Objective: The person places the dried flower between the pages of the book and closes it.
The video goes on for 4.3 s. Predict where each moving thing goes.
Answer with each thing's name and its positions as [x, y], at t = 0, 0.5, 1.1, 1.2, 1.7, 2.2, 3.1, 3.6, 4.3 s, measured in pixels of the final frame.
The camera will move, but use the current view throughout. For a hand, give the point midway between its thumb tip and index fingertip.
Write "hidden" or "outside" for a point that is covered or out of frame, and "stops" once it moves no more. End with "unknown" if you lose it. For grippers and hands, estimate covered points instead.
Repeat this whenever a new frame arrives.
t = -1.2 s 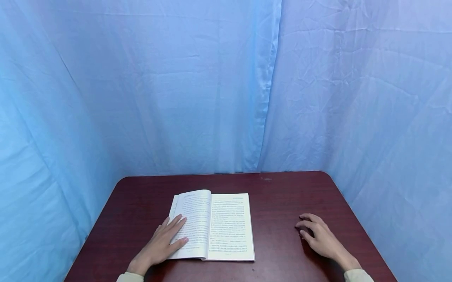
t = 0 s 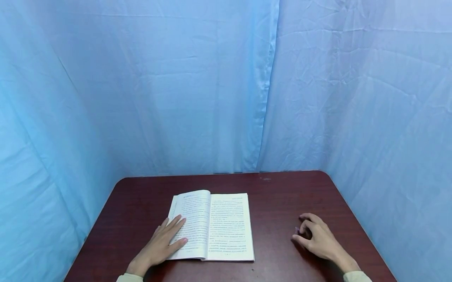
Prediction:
small purple dried flower: [297, 230] [295, 227] [295, 228] [295, 228] [295, 228] [291, 224] [247, 210] [228, 211] hidden
right hand: [299, 234] [300, 232] [303, 233] [304, 233] [303, 232] [300, 227] [257, 213] [240, 213] unknown

